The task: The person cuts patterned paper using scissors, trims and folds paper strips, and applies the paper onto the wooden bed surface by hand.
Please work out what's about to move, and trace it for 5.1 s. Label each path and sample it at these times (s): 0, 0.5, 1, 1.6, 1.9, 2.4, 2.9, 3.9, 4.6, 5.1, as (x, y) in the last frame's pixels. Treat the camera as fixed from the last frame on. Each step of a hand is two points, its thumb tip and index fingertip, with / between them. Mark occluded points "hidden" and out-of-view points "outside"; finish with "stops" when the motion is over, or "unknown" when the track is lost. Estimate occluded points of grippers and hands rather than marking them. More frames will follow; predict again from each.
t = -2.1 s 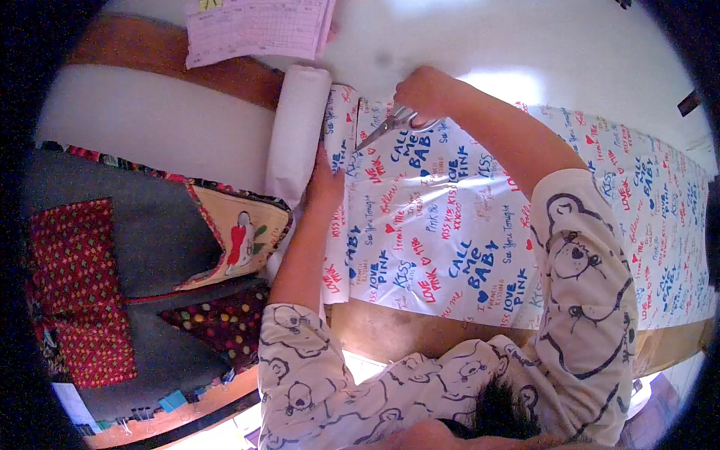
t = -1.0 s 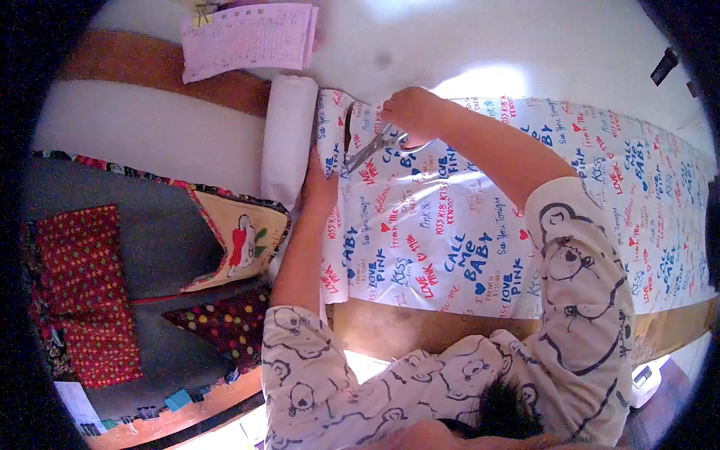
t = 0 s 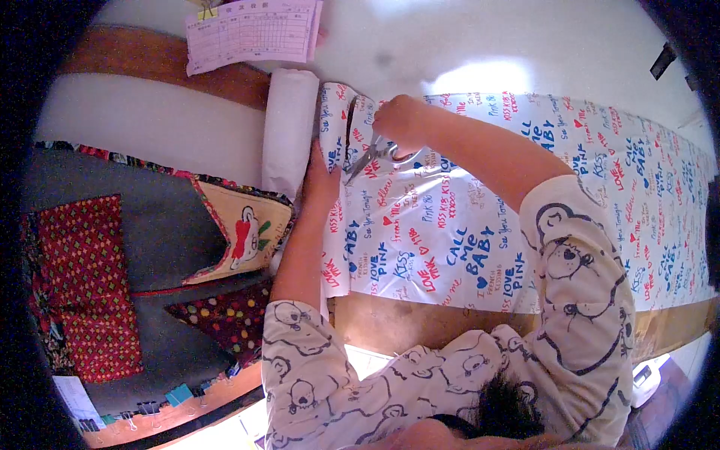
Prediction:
metal scissors: (377, 152) (378, 157) (381, 154) (372, 171) (370, 177) (371, 177) (369, 184) (366, 197) (365, 207) (365, 210)
white paper roll: (289, 144) (285, 149) (283, 152) (280, 151) (280, 152) (292, 154) (290, 157) (287, 155) (288, 153) (298, 165)
left hand: (337, 165)/(314, 135) (331, 204)/(314, 173) (329, 205)/(313, 169) (325, 202)/(314, 169) (326, 215)/(317, 181) (326, 238)/(308, 200) (324, 238)/(308, 202) (321, 238)/(311, 208) (327, 243)/(329, 212) (325, 268)/(328, 241)
right hand: (399, 145)/(384, 123) (404, 156)/(390, 132) (409, 152)/(393, 126) (396, 165)/(386, 146) (393, 169)/(388, 151) (399, 171)/(387, 149) (385, 178)/(380, 159) (386, 191)/(366, 169) (384, 204)/(375, 185) (388, 203)/(370, 179)

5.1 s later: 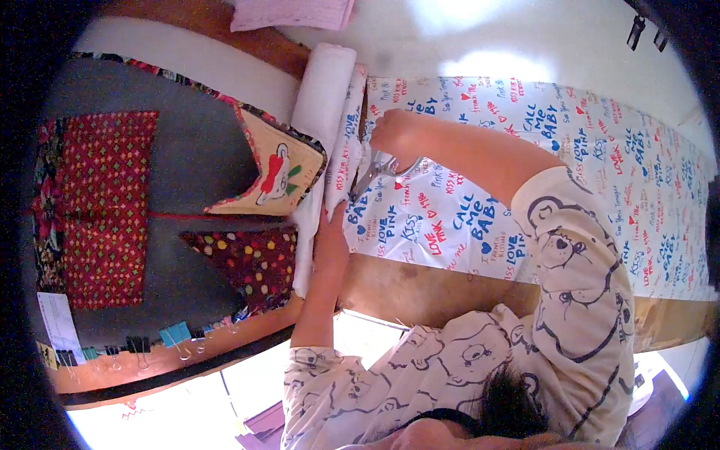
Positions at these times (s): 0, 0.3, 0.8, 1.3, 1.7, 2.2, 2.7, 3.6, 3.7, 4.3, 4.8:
metal scissors: (379, 170) (381, 171) (375, 185) (371, 186) (374, 194) (366, 223) (426, 279) (392, 234) (393, 234) (633, 260) (629, 268)
white paper roll: (318, 126) (321, 129) (323, 130) (324, 132) (325, 134) (325, 136) (329, 151) (345, 180) (350, 174) (406, 195) (432, 207)
left hand: (335, 226)/(341, 199) (334, 226)/(340, 199) (336, 227)/(342, 200) (336, 230)/(342, 202) (338, 231)/(344, 203) (334, 229)/(343, 202) (347, 245)/(348, 219) (344, 239)/(318, 216) (351, 240)/(328, 216) (398, 269)/(369, 251) (415, 265)/(368, 223)
right hand: (401, 164)/(385, 143) (404, 170)/(393, 144) (397, 180)/(384, 162) (393, 179)/(380, 159) (396, 190)/(384, 168) (386, 212)/(378, 194) (450, 284)/(461, 258) (380, 244)/(407, 237) (383, 244)/(404, 239) (619, 263)/(630, 262) (523, 233)/(547, 222)

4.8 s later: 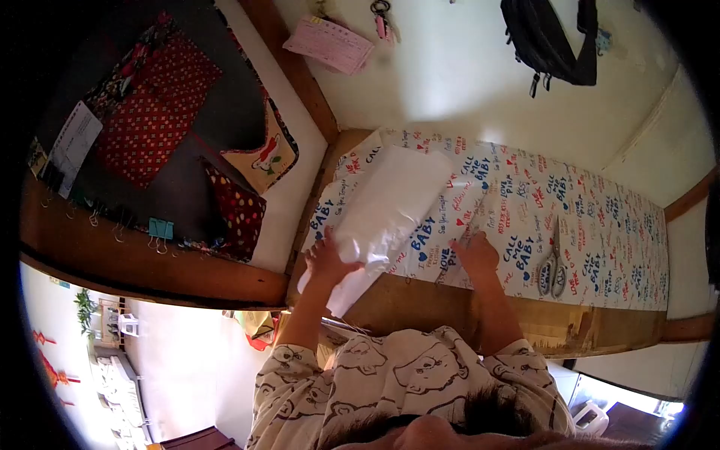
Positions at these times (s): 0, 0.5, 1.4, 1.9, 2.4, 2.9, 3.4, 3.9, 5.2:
white paper roll: (380, 223) (382, 214) (441, 227) (536, 247) stops
clear plastic ruler: (470, 233) (475, 233) (516, 216) (523, 252) (460, 203) (424, 199) (408, 193) (433, 198) (412, 154)
patterned paper sheet: (506, 219) (506, 219) (506, 219) (506, 219) (488, 210) (477, 210) (477, 208) (480, 222) (482, 210)
left hand: (361, 263)/(326, 224) (351, 256)/(333, 229) (387, 270)/(377, 237) (430, 234)/(426, 221) (331, 175)/(320, 188) (335, 176)/(331, 180) (340, 156)/(336, 152) (354, 137)/(348, 139) (354, 205)/(352, 189)
right hand: (454, 243)/(475, 238) (457, 244)/(476, 232) (506, 218)/(511, 209) (511, 258)/(513, 250) (438, 213)/(446, 201) (406, 208)/(416, 197) (391, 201)/(400, 189) (424, 204)/(429, 199) (401, 152)/(395, 150)

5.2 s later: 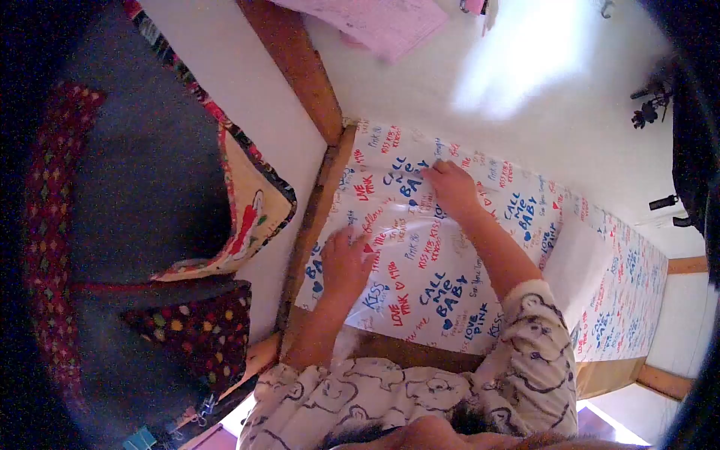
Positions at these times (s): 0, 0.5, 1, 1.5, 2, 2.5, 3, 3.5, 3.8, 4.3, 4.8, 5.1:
clear plastic ruler: (441, 171) (431, 152) (439, 204) (486, 260) (533, 258) (446, 239) (398, 229) (332, 230) (355, 225) (331, 292) (456, 300) (362, 326)
left hand: (366, 252)/(364, 230) (341, 322)/(334, 297) (317, 305)/(298, 287) (312, 289)/(302, 292) (298, 285)/(297, 292) (302, 289)/(292, 286) (310, 310)/(298, 300) (305, 311)/(294, 302) (297, 312)/(293, 304) (293, 313)/(291, 303) (291, 314)/(293, 305) (291, 311)/(292, 299)
right hand: (435, 179)/(427, 173) (431, 161)/(424, 149) (432, 216)/(430, 206) (477, 273)/(484, 260) (517, 262)/(525, 253) (434, 256)/(442, 242) (382, 247)/(394, 236) (319, 246)/(325, 229) (348, 241)/(354, 219) (335, 303)/(331, 288) (452, 312)/(454, 295) (362, 335)/(355, 318)

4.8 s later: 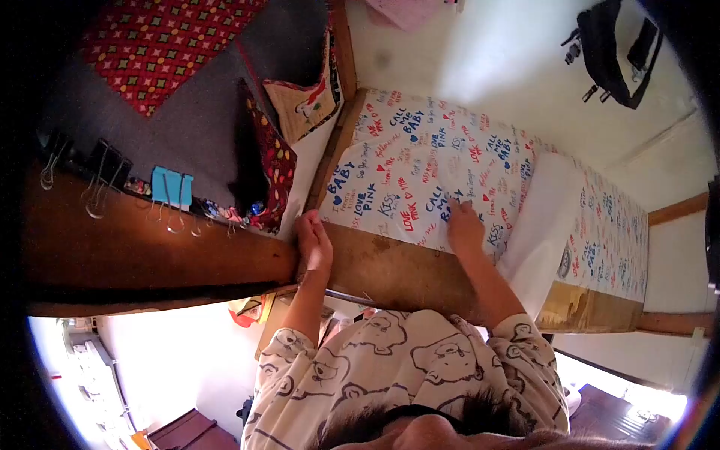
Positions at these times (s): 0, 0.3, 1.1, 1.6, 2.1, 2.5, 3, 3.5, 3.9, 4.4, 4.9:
clear plastic ruler: (456, 202) (376, 233) (453, 205) (458, 239) (460, 222) (471, 227) (420, 229) (444, 206) (477, 207) (473, 248) (555, 292)
left hand: (315, 215)/(316, 212) (314, 215)/(314, 209) (359, 246)/(360, 238) (384, 253)/(385, 237) (411, 264)/(406, 236) (411, 253)/(401, 234) (358, 223)/(338, 203) (380, 175)/(358, 150) (398, 154)/(379, 126) (436, 169)/(433, 142) (502, 181)/(493, 150)
right hand: (454, 213)/(454, 199) (376, 243)/(370, 224) (454, 215)/(446, 204) (462, 253)/(453, 243) (467, 234)/(460, 221) (471, 240)/(464, 229) (426, 231)/(423, 222) (436, 215)/(440, 204) (475, 216)/(483, 208) (471, 269)/(478, 257) (552, 298)/(557, 284)

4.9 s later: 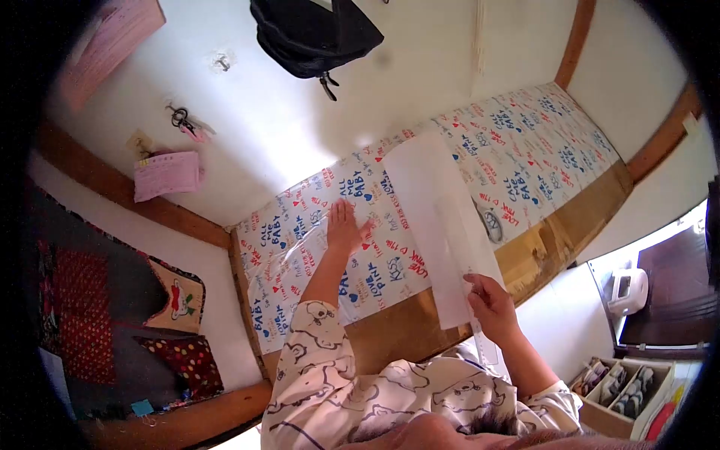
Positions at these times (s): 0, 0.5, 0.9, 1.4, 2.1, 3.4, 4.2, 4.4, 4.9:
clear plastic ruler: (472, 290) (496, 236) (524, 290) (540, 275) (554, 161) (624, 173) (630, 179) (629, 171) (626, 166)
left hand: (371, 217)/(346, 196) (397, 197)/(387, 177) (302, 249)/(283, 238) (303, 260)/(281, 249) (361, 238)/(339, 228) (606, 152)/(601, 134) (588, 116)/(574, 103) (603, 134)/(591, 123) (568, 140)/(549, 123)
right hand: (473, 299)/(470, 280) (500, 248)/(495, 233) (522, 279)/(518, 266) (541, 271)/(543, 254) (557, 168)/(556, 157) (625, 180)/(623, 170) (630, 186)/(628, 179) (630, 174)/(629, 164) (627, 168)/(626, 159)

